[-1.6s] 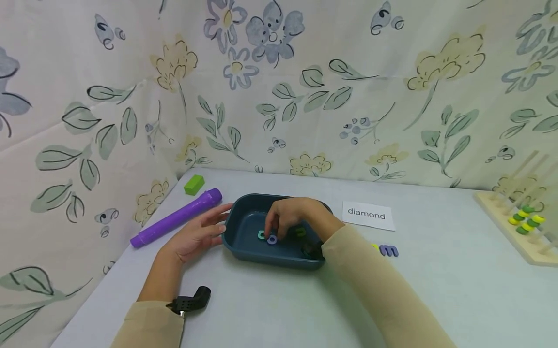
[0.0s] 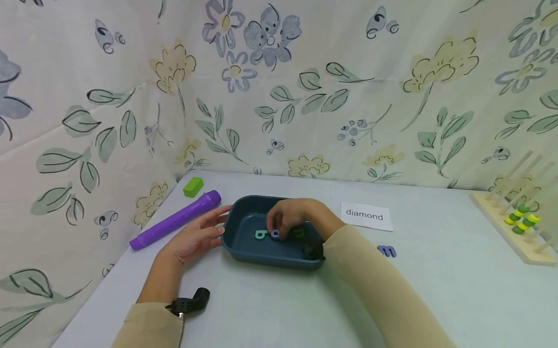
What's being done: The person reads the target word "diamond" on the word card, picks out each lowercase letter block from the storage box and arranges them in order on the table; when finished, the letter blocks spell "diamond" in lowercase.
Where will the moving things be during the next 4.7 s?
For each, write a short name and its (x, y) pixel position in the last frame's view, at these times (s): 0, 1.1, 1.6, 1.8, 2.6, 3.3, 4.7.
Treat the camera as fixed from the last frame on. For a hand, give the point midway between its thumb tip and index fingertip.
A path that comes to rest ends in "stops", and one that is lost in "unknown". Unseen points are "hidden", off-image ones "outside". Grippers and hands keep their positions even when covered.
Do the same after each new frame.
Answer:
purple letter o: (275, 234) (282, 213) (305, 216) (315, 214) (365, 226) (405, 234) (409, 247)
right hand: (275, 238) (281, 215) (303, 220) (312, 218) (364, 231) (403, 237) (409, 251)

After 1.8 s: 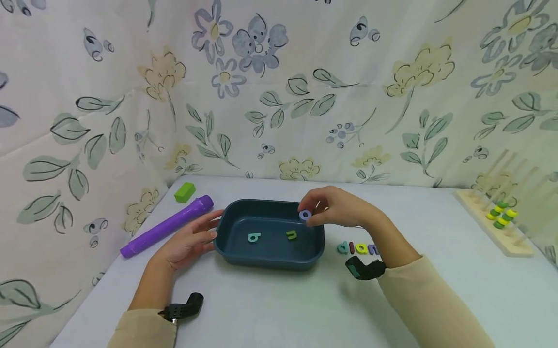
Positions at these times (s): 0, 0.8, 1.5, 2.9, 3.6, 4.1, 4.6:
purple letter o: (305, 215) (353, 225) (391, 231) (396, 245) (392, 248) stops
right hand: (302, 219) (352, 230) (390, 235) (396, 248) (390, 252) stops

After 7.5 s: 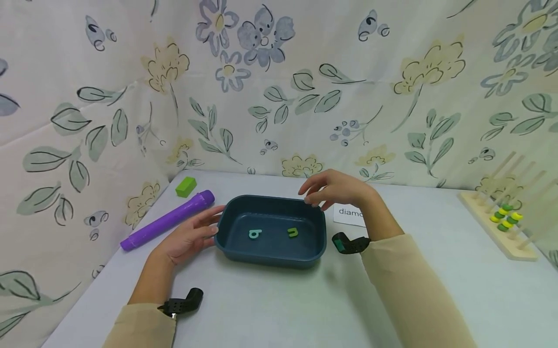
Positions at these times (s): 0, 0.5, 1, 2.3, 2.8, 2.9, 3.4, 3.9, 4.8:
right hand: (303, 199) (284, 207) (279, 222) (285, 233) (287, 238) (287, 237) (292, 237) (292, 238) (281, 235)

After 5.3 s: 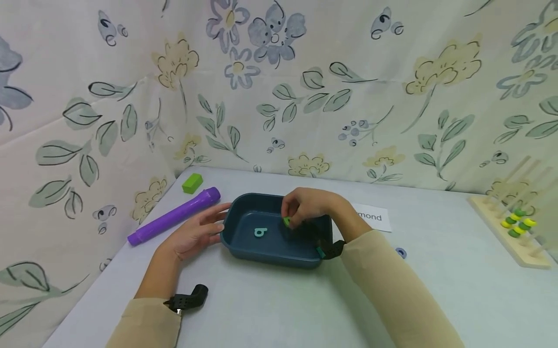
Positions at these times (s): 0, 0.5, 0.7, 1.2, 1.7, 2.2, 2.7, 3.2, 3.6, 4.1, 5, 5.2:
green letter n: (287, 221) (287, 214) (290, 212) (305, 208) (321, 208) (344, 207) (365, 213) (392, 225) (410, 233) (420, 242) (416, 253) (416, 254)
right hand: (287, 224) (286, 218) (289, 216) (303, 212) (318, 211) (341, 211) (362, 218) (389, 229) (409, 236) (418, 244) (414, 257) (414, 258)

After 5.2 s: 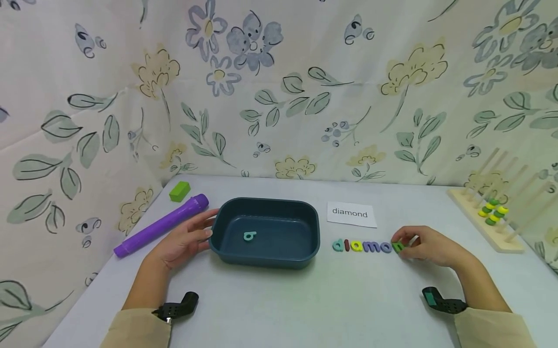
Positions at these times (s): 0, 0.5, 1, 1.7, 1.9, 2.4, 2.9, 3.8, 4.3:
right hand: (397, 251) (398, 250) (397, 251) (395, 235) (394, 226) (379, 211) (359, 196) (309, 189) (290, 193)

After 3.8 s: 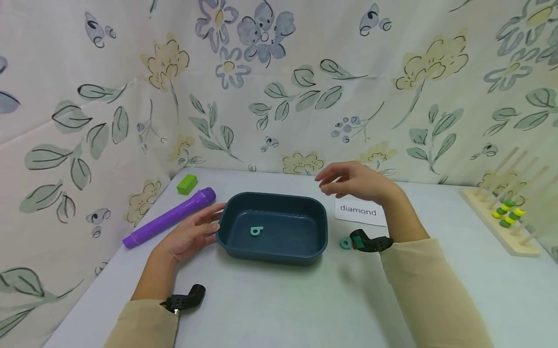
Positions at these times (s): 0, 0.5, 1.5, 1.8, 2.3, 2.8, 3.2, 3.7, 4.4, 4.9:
teal letter d: (256, 230) (256, 230) (256, 230) (256, 230) (256, 230) (256, 230) (260, 232) (262, 233) (261, 224) (266, 221)
right hand: (319, 186) (299, 189) (271, 203) (267, 211) (258, 227) (257, 231) (261, 233) (264, 236) (264, 228) (267, 223)

